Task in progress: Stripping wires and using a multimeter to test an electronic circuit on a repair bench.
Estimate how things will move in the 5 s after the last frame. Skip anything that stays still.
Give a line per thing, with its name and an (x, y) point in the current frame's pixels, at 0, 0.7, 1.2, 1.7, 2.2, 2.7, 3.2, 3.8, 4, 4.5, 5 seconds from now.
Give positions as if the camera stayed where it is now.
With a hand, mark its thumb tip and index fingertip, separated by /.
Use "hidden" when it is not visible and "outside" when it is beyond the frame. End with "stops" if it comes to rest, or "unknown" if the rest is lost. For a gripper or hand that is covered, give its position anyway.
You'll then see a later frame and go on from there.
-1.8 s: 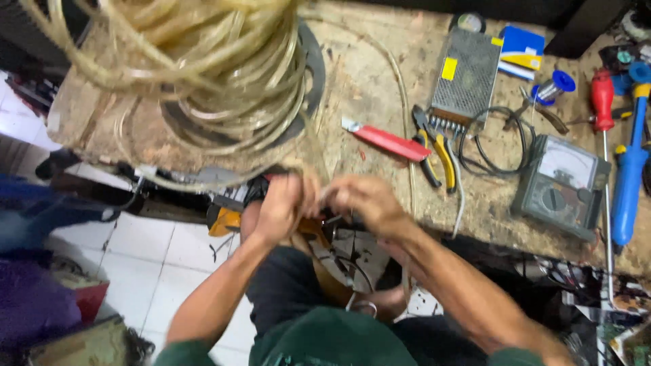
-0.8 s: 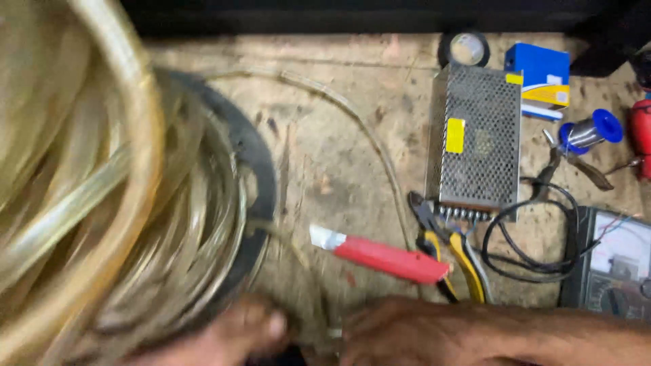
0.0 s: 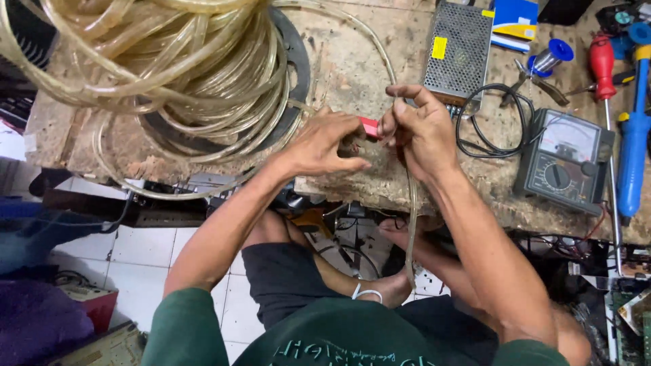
clear yellowish cable: (358, 130) (370, 136) (375, 137) (374, 132) (371, 138) (371, 142) (367, 144) (369, 147) (370, 148) (373, 152) (360, 158)
left hand: (366, 166)/(360, 140) (371, 147)/(367, 134) (384, 146)/(372, 141) (380, 148)/(372, 136) (373, 152)/(366, 142) (370, 154)/(365, 147) (370, 154)/(361, 150) (369, 154)/(361, 149) (368, 156)/(361, 150) (368, 159)/(375, 145) (354, 166)/(354, 153)
right hand: (401, 101)/(396, 89) (368, 142)/(376, 136) (377, 143)/(369, 142) (391, 106)/(388, 102) (389, 111)/(387, 112) (392, 119)/(390, 118) (381, 134)/(392, 122) (395, 138)/(404, 127) (396, 143)/(403, 131) (384, 159)/(387, 151) (363, 168)/(369, 159)

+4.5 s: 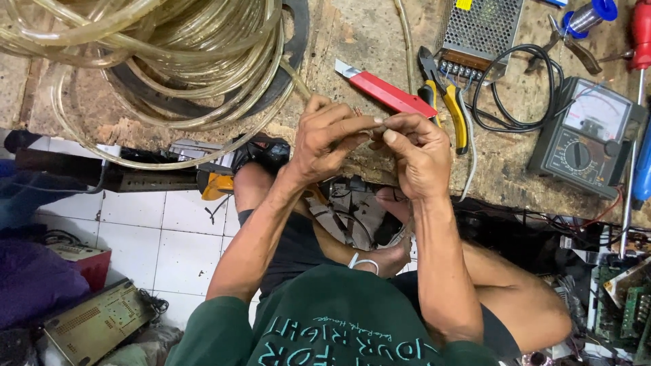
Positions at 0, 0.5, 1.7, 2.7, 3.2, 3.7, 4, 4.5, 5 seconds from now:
clear yellowish cable: (374, 126) (358, 132) (364, 141) (368, 136) (368, 139) (369, 142) (370, 141) (373, 138) (375, 135)
left hand: (369, 135)/(378, 119) (351, 141)/(351, 126) (362, 154)/(357, 129) (364, 156)/(366, 131) (364, 147)/(366, 135) (362, 150)/(362, 138) (362, 148)/(363, 138) (363, 146)/(370, 134) (366, 139)/(371, 130)
right hand: (386, 133)/(389, 124) (362, 144)/(369, 134) (371, 144)/(372, 143) (383, 145)/(388, 138) (395, 122)/(395, 121) (398, 125)/(397, 124) (393, 135)/(396, 134) (399, 130)/(406, 129) (386, 146)/(386, 141)

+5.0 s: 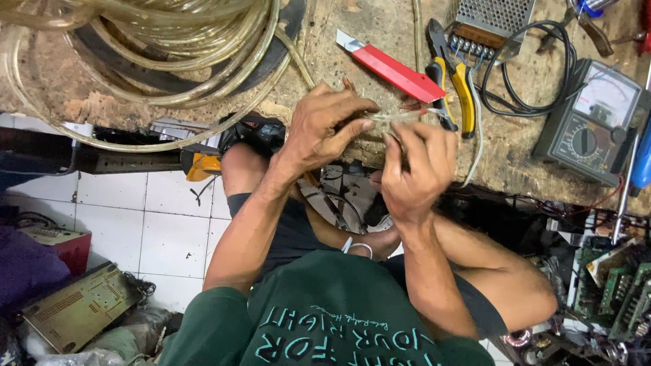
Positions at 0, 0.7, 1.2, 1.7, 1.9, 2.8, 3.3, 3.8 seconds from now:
right hand: (391, 130)/(391, 123) (378, 121)/(383, 110) (394, 113)/(393, 102) (387, 113)/(383, 109) (387, 114)/(384, 111) (388, 116)/(387, 111) (384, 118)/(383, 119) (391, 117)/(388, 116)

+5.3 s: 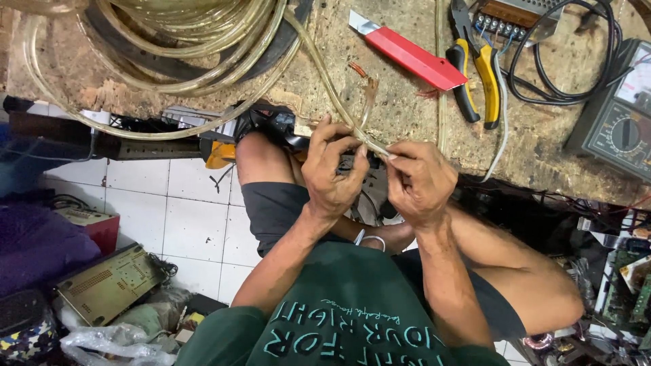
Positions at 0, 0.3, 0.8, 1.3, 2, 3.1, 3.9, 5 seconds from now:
clear yellowish cable: (360, 135) (357, 138) (341, 140) (339, 143) (339, 145) (339, 148) (345, 144) (330, 143)
left hand: (363, 145)/(358, 144) (361, 149)/(355, 146) (342, 155)/(338, 151) (334, 153)/(334, 153) (336, 155)/(336, 151) (334, 154)/(335, 154) (331, 161)/(338, 152) (332, 164)/(334, 151)
right hand: (385, 151)/(389, 162) (383, 151)/(392, 155) (355, 164)/(361, 166) (345, 170)/(352, 174) (345, 170)/(351, 174) (345, 169)/(350, 174) (359, 168)/(350, 178) (339, 144)/(334, 143)

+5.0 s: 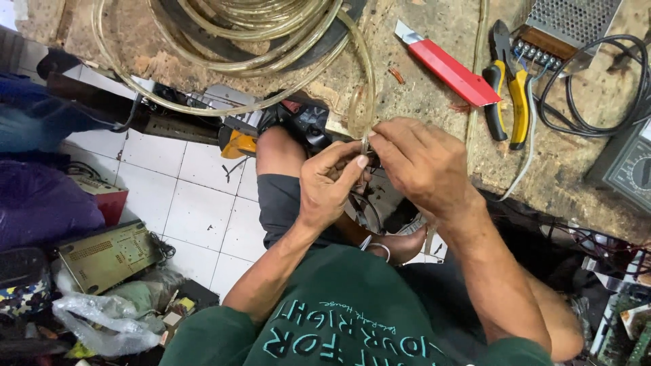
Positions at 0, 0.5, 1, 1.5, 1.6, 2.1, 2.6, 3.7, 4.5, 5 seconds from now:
clear yellowish cable: (365, 137) (369, 137) (385, 125) (389, 118) (388, 115) (391, 107) (401, 127) (407, 116) (420, 120) (421, 123)
left hand: (362, 159)/(366, 148) (368, 154)/(369, 143) (378, 143)/(382, 132) (383, 130)/(388, 115) (381, 124)/(389, 111) (379, 112)/(385, 102) (402, 142)/(403, 128) (415, 130)/(419, 105) (404, 124)/(409, 112) (405, 128)/(409, 115)
right hand: (376, 138)/(371, 137) (381, 144)/(377, 140) (397, 125)/(407, 134) (399, 115)/(403, 120) (397, 114)/(403, 116) (409, 101)/(405, 97) (410, 121)/(410, 121) (443, 138)/(441, 127) (449, 129)/(451, 120) (453, 127)/(444, 126)

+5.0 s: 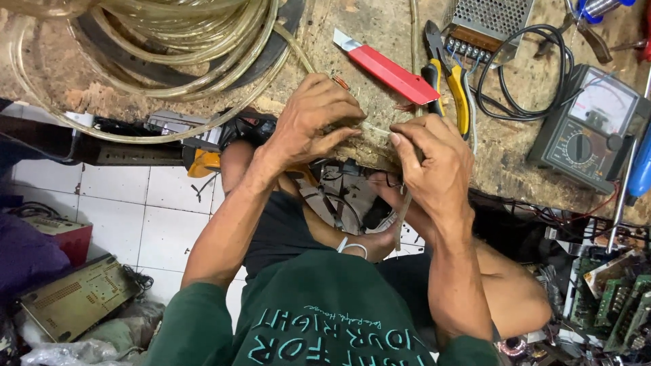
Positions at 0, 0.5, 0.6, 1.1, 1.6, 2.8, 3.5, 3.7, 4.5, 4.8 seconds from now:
clear yellowish cable: (370, 127) (366, 131) (366, 131) (368, 132) (367, 131) (363, 120) (378, 134) (378, 132) (354, 142) (356, 144)
left hand: (356, 133)/(360, 120) (361, 130)/(350, 127) (362, 129)/(351, 126) (357, 131)/(353, 127) (365, 125)/(352, 121) (371, 135)/(369, 117) (373, 130)/(371, 114) (371, 127)/(372, 113) (372, 158)/(373, 167) (370, 159)/(369, 173)
right hand: (398, 128)/(391, 128) (380, 140)/(392, 141) (380, 139)/(391, 141) (397, 145)/(399, 141) (372, 134)/(379, 137) (592, 222)/(606, 213) (409, 155)/(412, 156) (406, 156)/(411, 153) (387, 170)/(387, 168) (391, 172)/(388, 170)

